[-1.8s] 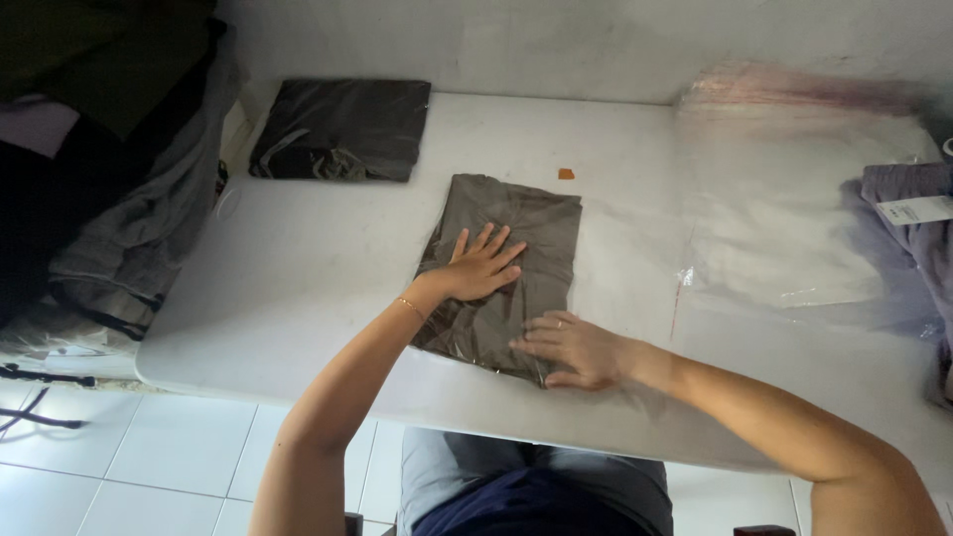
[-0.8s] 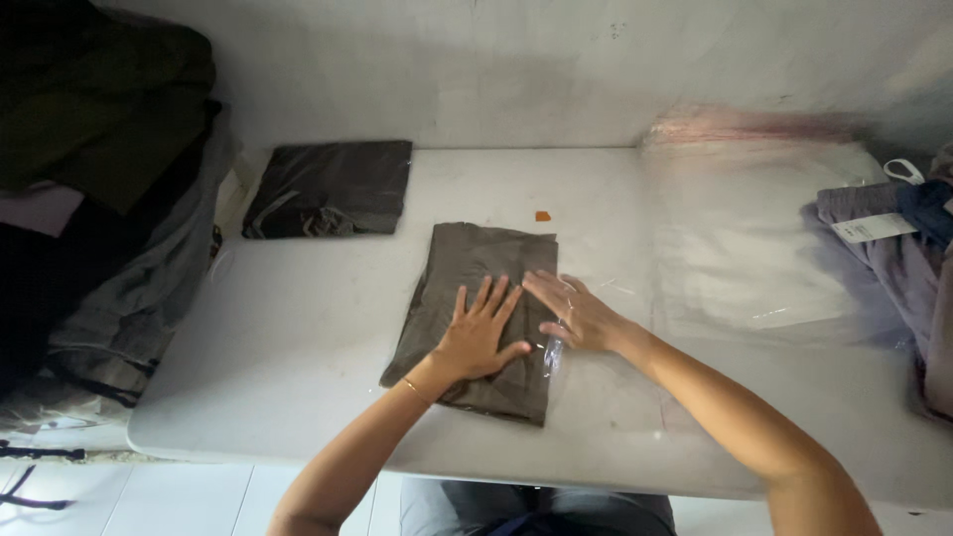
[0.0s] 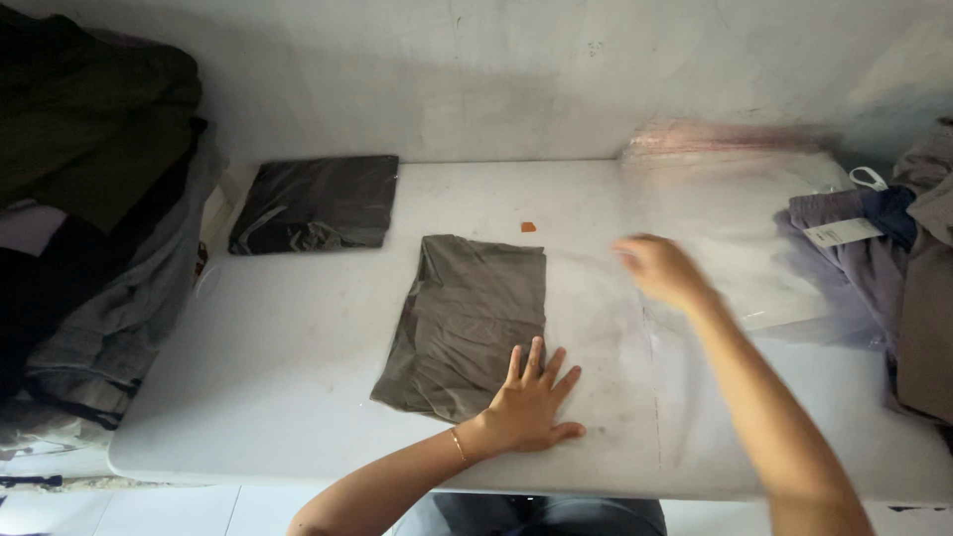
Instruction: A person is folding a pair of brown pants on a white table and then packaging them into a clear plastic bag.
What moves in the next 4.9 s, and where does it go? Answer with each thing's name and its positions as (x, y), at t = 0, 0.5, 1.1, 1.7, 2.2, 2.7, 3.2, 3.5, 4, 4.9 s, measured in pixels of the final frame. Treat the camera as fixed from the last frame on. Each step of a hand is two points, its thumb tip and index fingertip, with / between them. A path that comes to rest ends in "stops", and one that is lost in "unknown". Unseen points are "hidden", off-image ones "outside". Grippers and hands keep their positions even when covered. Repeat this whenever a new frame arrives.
folded brown pants in clear plastic bag: (468, 328) (487, 310) (505, 308) (510, 309) (511, 309) (508, 311) (511, 308) (510, 307) (510, 307) (517, 304)
left hand: (586, 438)/(578, 376) (478, 405)/(480, 402) (486, 350)/(496, 320) (496, 320)/(485, 281) (493, 325)/(485, 288) (455, 383)/(460, 352) (402, 417)/(427, 400) (417, 426)/(430, 394) (422, 333)/(428, 349) (407, 321)/(402, 333)
right hand: (627, 268)/(612, 256) (579, 330)/(601, 317) (561, 333)/(553, 298) (532, 327)/(528, 280) (533, 328)/(527, 283) (588, 377)/(571, 346) (640, 440)/(618, 421) (630, 353)/(620, 356) (603, 310)/(600, 314) (615, 304)/(617, 312)

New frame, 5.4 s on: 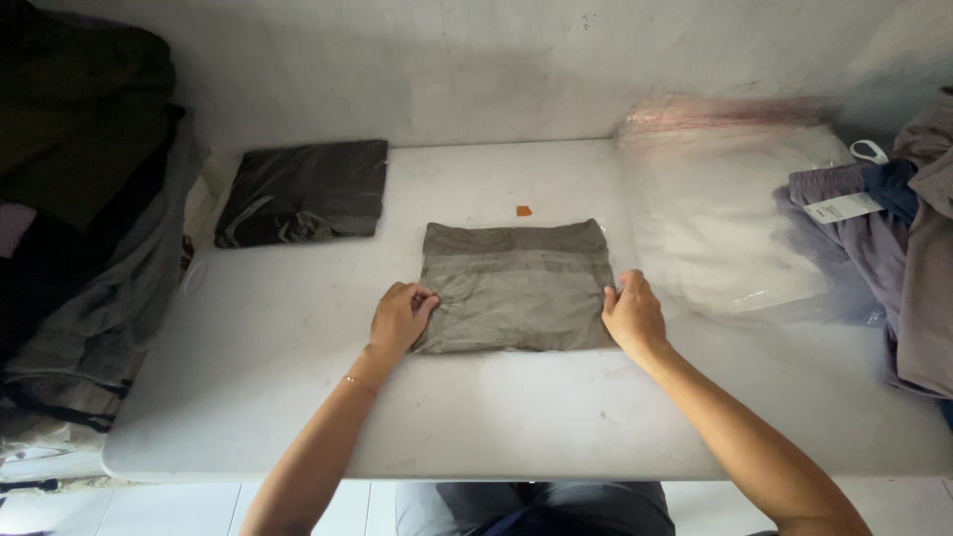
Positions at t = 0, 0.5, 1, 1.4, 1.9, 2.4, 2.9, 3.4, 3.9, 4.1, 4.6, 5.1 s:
folded brown pants in clear plastic bag: (515, 289) (517, 290) (519, 278) (532, 292) (522, 337) stops
left hand: (437, 306)/(427, 301) (430, 367)/(440, 339) (420, 342)/(422, 330) (385, 290)/(385, 291) (415, 268)/(419, 285) (437, 278)/(428, 281) (424, 264)/(427, 272) (426, 265)/(428, 278) (441, 299)/(407, 268) (451, 297)/(420, 268) (501, 325)/(483, 289) unknown
right hand: (613, 299)/(626, 291) (618, 369)/(605, 329) (623, 326)/(620, 324) (686, 273)/(667, 278) (617, 265)/(615, 276) (599, 280)/(611, 279) (605, 271)/(619, 274) (615, 261)/(615, 268) (609, 272)/(624, 270) (603, 285)/(625, 263) (556, 315)/(571, 282) (553, 317)/(570, 283)

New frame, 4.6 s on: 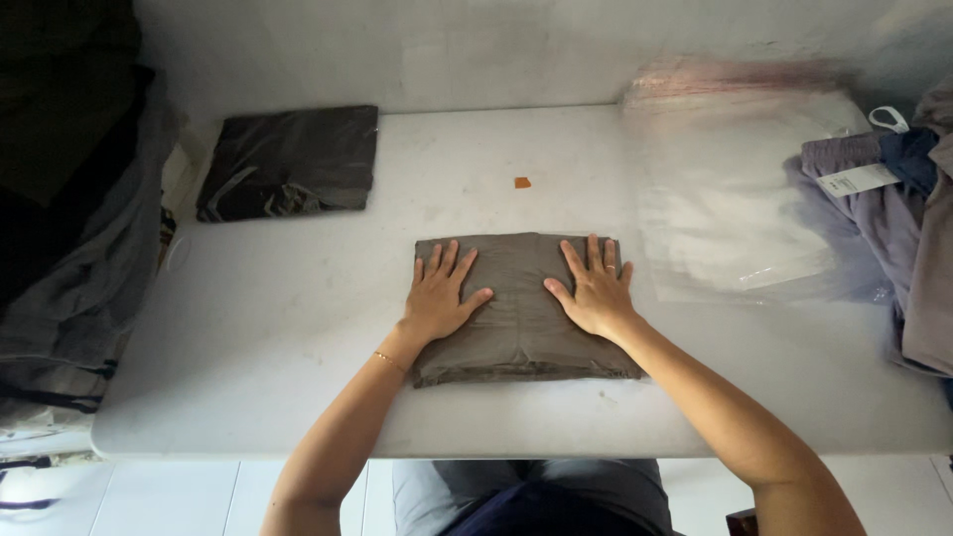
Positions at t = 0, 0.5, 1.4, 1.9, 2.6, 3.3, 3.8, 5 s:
folded brown pants in clear plastic bag: (523, 307) (522, 308) (521, 306) (521, 309) (520, 307) (520, 305) (531, 306) (439, 246)
right hand: (550, 288)/(567, 254) (548, 290)/(566, 254) (546, 293)/(564, 258) (537, 300)/(555, 256) (528, 321)/(534, 274) (528, 315)/(536, 270) (596, 277)/(626, 252) (536, 233)/(539, 232)

